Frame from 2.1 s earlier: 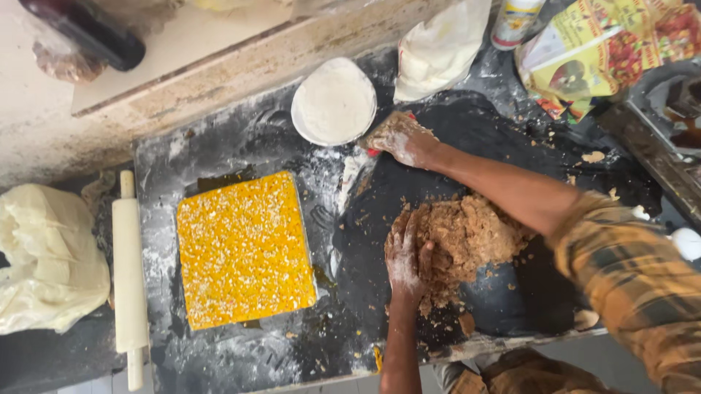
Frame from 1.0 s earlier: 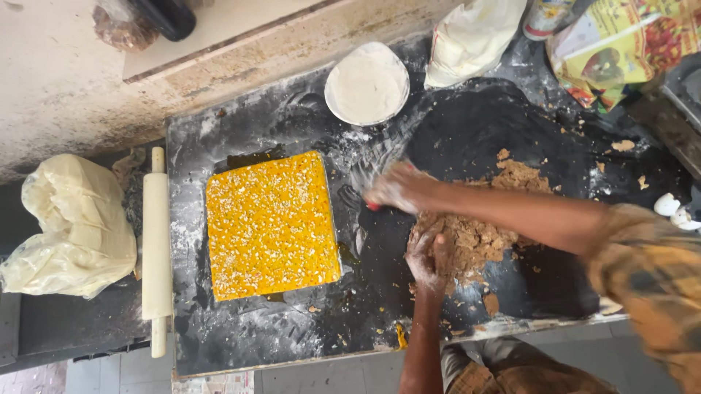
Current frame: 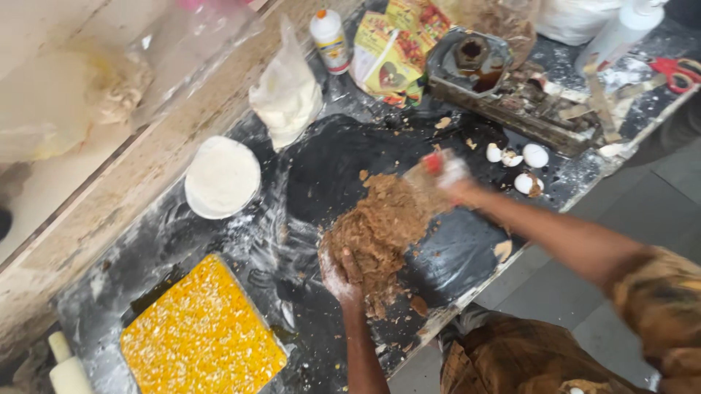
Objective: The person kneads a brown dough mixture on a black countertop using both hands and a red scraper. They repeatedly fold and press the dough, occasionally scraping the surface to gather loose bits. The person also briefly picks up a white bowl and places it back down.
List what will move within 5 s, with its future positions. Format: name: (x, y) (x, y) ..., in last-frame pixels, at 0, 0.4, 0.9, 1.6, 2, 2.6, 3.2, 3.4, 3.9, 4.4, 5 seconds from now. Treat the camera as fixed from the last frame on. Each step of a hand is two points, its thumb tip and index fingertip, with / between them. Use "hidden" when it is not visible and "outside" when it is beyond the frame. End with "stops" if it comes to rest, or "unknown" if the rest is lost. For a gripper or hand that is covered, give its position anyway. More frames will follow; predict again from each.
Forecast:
red-handled dough scraper: (427, 180) (463, 142) (423, 121) (355, 114) (419, 147) (414, 187) (432, 232) (458, 237) (433, 230) (393, 251) (378, 268)
brown dough mound: (376, 233) (377, 232) (375, 234) (375, 232) (378, 234) (373, 236) (375, 237) (370, 239) (362, 236) (367, 227) (367, 227)
left hand: (345, 249)/(328, 236) (345, 250)/(328, 239) (344, 249)/(326, 239) (347, 244)/(328, 237) (347, 243)/(329, 236) (343, 249)/(329, 240) (344, 248)/(328, 239) (345, 250)/(328, 241) (343, 254)/(322, 242) (281, 296)/(281, 252) (276, 296)/(289, 241)
right hand: (430, 165)/(435, 157) (463, 133)/(478, 118) (415, 121)/(422, 113) (344, 109)/(349, 110) (418, 152)/(417, 140) (412, 191)/(418, 174) (436, 224)/(446, 213) (455, 228)/(461, 218) (431, 224)/(438, 211) (405, 255)/(400, 249) (381, 270)/(369, 260)

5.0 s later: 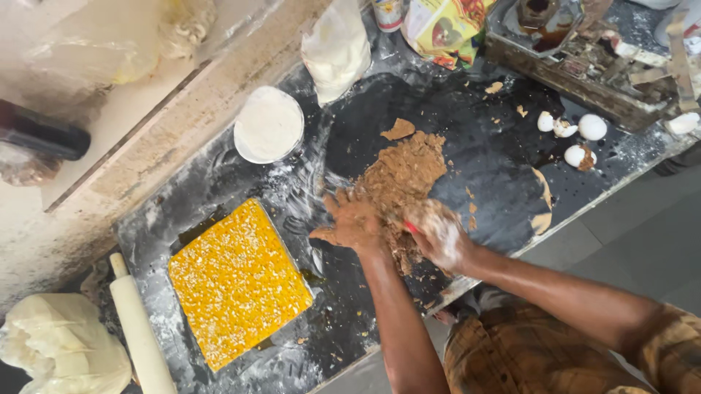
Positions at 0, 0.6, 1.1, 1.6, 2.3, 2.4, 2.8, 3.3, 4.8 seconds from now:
red-handled dough scraper: (407, 224) (408, 242) (411, 251) (393, 239) (399, 226) (401, 249) (404, 196) (393, 214) (436, 218)
left hand: (308, 238)/(324, 191) (313, 233)/(333, 194) (321, 229)/(342, 186) (323, 242)/(332, 193) (347, 231)/(373, 196) (344, 244)/(365, 199) (351, 230)/(379, 183) (391, 198)/(391, 188) (439, 224)/(435, 204)
right hand: (410, 226)/(399, 216) (415, 266)/(402, 251) (417, 275)/(406, 262) (406, 255)/(394, 242) (417, 236)/(407, 222) (419, 257)/(406, 245) (425, 204)/(417, 195) (415, 229)/(398, 215) (436, 245)/(407, 235)

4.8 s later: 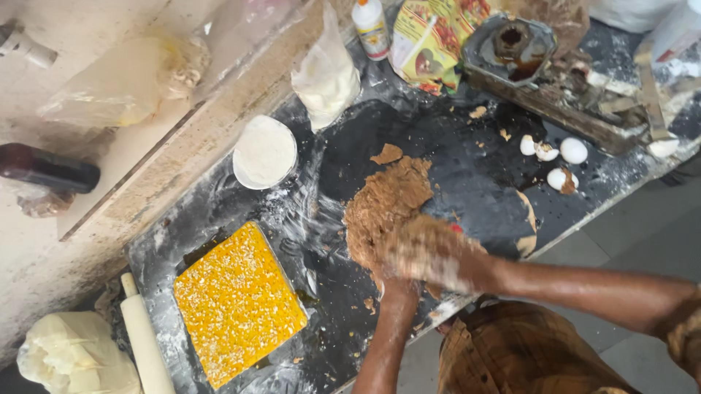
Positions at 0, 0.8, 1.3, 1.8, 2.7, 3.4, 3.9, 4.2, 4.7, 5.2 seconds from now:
red-handled dough scraper: (422, 236) (422, 236) (412, 231) (424, 225) (411, 236) (408, 234) (405, 235) (396, 259) (416, 251) (415, 230)
left hand: (425, 243)/(420, 223) (437, 248)/(440, 225) (455, 277)/(452, 259) (459, 293)/(450, 269) (317, 271)/(333, 214) (322, 258)/(353, 207) (320, 260)/(347, 202) (308, 256)/(315, 212) (320, 233)/(329, 211) (373, 224)/(352, 213)
right hand: (423, 263)/(394, 254) (430, 257)/(396, 261) (435, 227)/(413, 225) (444, 225)/(430, 222) (421, 238)/(409, 229) (419, 241)/(411, 237) (421, 244)/(412, 243) (411, 288)/(402, 272) (426, 314)/(413, 302) (408, 271)/(400, 258)

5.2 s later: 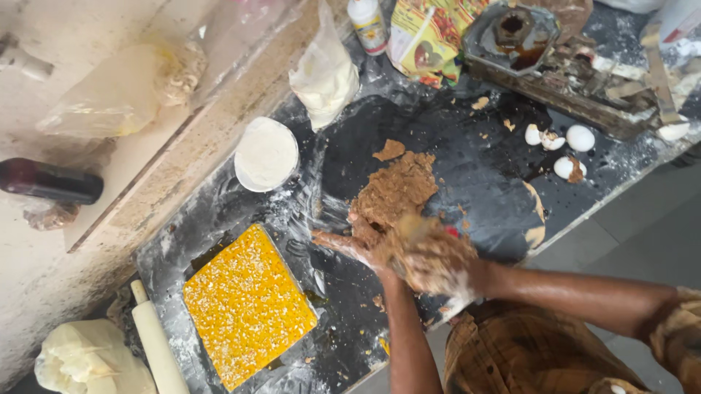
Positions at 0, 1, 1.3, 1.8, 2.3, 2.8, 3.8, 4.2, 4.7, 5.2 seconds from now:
red-handled dough scraper: (422, 235) (404, 237) (395, 240) (369, 247) (364, 234) (344, 232) (395, 267) (460, 270) (463, 264) (463, 261)
left hand: (379, 229)/(358, 219) (380, 237)/(347, 241) (409, 252)/(399, 240) (364, 244)/(368, 240) (355, 241)/(359, 239) (331, 243)/(334, 238) (396, 275)/(397, 266) (466, 306)/(463, 281) (470, 290)/(468, 278) (469, 293)/(464, 270)
right hand: (416, 277)/(407, 264) (419, 244)/(413, 232) (423, 227)/(394, 229) (400, 234)/(385, 220) (405, 261)/(397, 248) (414, 240)/(414, 238) (462, 171)/(418, 177) (473, 158)/(416, 162) (481, 162)/(425, 155) (474, 176)/(406, 168)

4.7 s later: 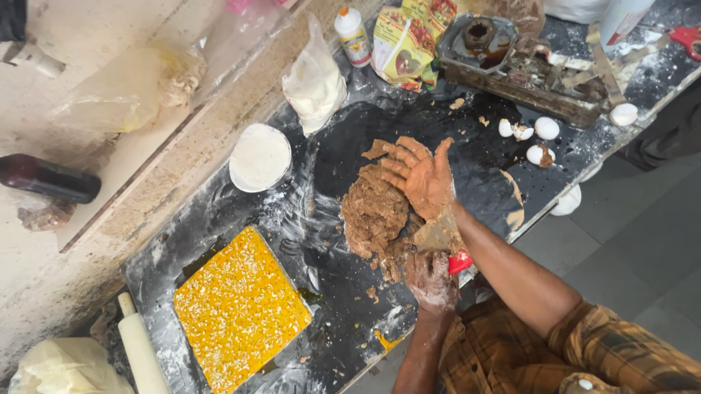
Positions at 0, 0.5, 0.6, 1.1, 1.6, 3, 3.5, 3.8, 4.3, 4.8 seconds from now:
red-handled dough scraper: (441, 242) (441, 238) (441, 241) (429, 231) (430, 245) (393, 229) (403, 236) (362, 222) (393, 225) (406, 244)
left hand: (450, 267)/(447, 254) (449, 269)/(443, 246) (452, 269)/(443, 250) (430, 246)/(426, 236) (434, 254)/(424, 245) (394, 253)/(392, 235) (405, 239)/(402, 236) (362, 221)/(362, 218) (381, 227)/(388, 226) (413, 264)/(405, 247)
right hand: (451, 144)/(401, 142) (445, 152)/(384, 153) (437, 159)/(379, 165) (434, 169)/(372, 177) (454, 155)/(389, 157) (431, 156)/(368, 168) (417, 149)/(364, 142) (414, 152)/(360, 158) (417, 139)/(372, 141) (362, 165)/(370, 158)

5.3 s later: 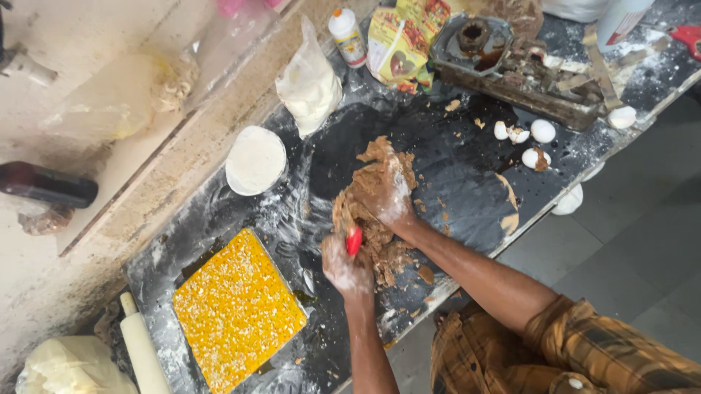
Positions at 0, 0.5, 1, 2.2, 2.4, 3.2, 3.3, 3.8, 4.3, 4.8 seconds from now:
red-handled dough scraper: (348, 225) (352, 220) (370, 232) (373, 219) (351, 210) (365, 228) (389, 229) (335, 221) (343, 241) (387, 245)
left hand: (357, 244)/(348, 228) (345, 235)/(349, 232) (370, 232)/(372, 231) (373, 245)/(364, 218) (339, 224)/(338, 212) (364, 252)/(361, 231) (383, 249)/(382, 227) (343, 236)/(334, 219) (356, 256)/(345, 245) (387, 272)/(383, 246)
right hand: (357, 187)/(365, 168) (355, 208)/(388, 159) (374, 251)/(361, 225) (399, 223)/(383, 205) (383, 231)/(356, 214) (415, 151)/(357, 168) (409, 157)/(354, 169) (415, 188)/(371, 198) (408, 184)/(395, 199) (412, 237)/(401, 233)

